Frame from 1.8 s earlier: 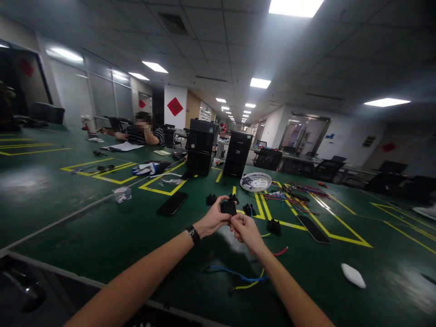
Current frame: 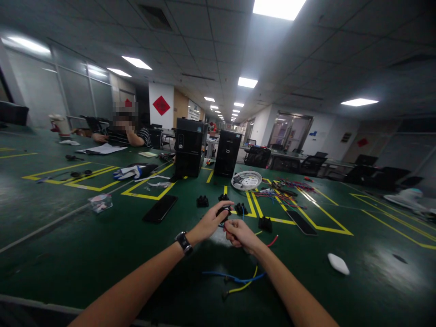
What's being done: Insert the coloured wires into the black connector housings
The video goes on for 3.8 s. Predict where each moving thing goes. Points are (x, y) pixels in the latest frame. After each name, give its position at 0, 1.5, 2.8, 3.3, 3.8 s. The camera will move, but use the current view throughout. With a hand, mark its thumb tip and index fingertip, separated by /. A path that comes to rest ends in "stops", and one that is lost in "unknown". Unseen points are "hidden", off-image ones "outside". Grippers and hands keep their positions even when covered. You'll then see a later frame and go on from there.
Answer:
black connector housing: (223, 213) (215, 199) stops
black connector housing: (223, 198) (223, 198) (228, 213) stops
blue wire: (232, 277) hidden (238, 260) stops
red wire: (271, 243) (229, 236) stops
left hand: (228, 208)/(233, 203) (224, 189)/(221, 189) (233, 223)/(232, 205) stops
right hand: (224, 221)/(226, 231) (227, 255)/(223, 254) (235, 225)/(232, 230) stops

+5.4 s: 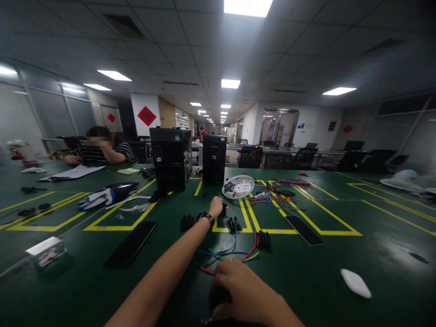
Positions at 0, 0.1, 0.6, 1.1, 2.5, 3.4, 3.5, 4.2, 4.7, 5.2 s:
black connector housing: hidden (224, 209) hidden hidden (218, 220) stops
black connector housing: (234, 224) (234, 224) (237, 223) (228, 205) (230, 240) (172, 231) (177, 231) (240, 220) (240, 223) (239, 227)
black connector housing: (264, 240) (264, 240) (264, 240) (264, 240) (264, 240) (264, 240) (264, 240) (264, 240) (264, 240) (232, 217)
blue wire: hidden hidden (212, 252) (223, 251) hidden (229, 251) stops
right hand: (216, 309)/(213, 285) (215, 322)/(212, 300) (226, 255)/(224, 256) (245, 233)/(238, 229) (234, 248)/(239, 249) (251, 233)/(244, 240) (243, 237)/(236, 236) (210, 314)/(212, 305) (206, 303)/(209, 293) (213, 281)/(213, 281)

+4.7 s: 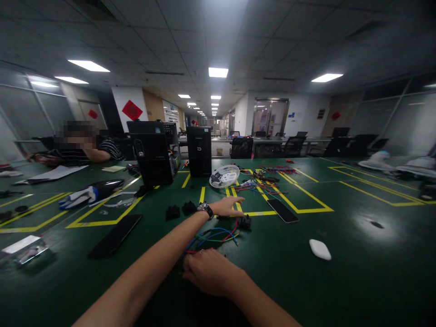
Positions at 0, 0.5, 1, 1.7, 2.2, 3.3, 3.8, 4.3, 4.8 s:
black connector housing: (244, 222) (211, 204) (194, 225) (194, 225) (196, 224) (179, 236) (160, 227) (217, 213) (241, 209)
left hand: (243, 215)/(242, 202) (218, 219)/(212, 198) (202, 236)/(197, 218) (201, 234)/(196, 216) (202, 240)/(200, 216) (180, 219)/(188, 226) (150, 213)/(158, 212) (198, 231)/(200, 216) (207, 259)/(212, 244)
right hand: (185, 277)/(189, 270) (191, 259)/(192, 259) (197, 234)/(206, 232) (196, 236)/(202, 223) (199, 233)/(207, 220) (189, 246)/(195, 262) (187, 244)/(185, 240) (218, 221)/(217, 205) (240, 211)/(243, 201)

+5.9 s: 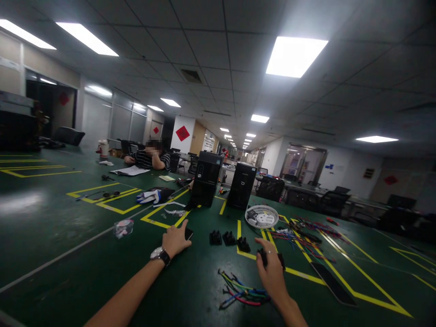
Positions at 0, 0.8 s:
black smartphone: (184, 235) (228, 255)
left hand: (191, 239)/(188, 219) (234, 252)/(222, 225)
right hand: (260, 254)/(256, 240) (227, 270)/(229, 246)

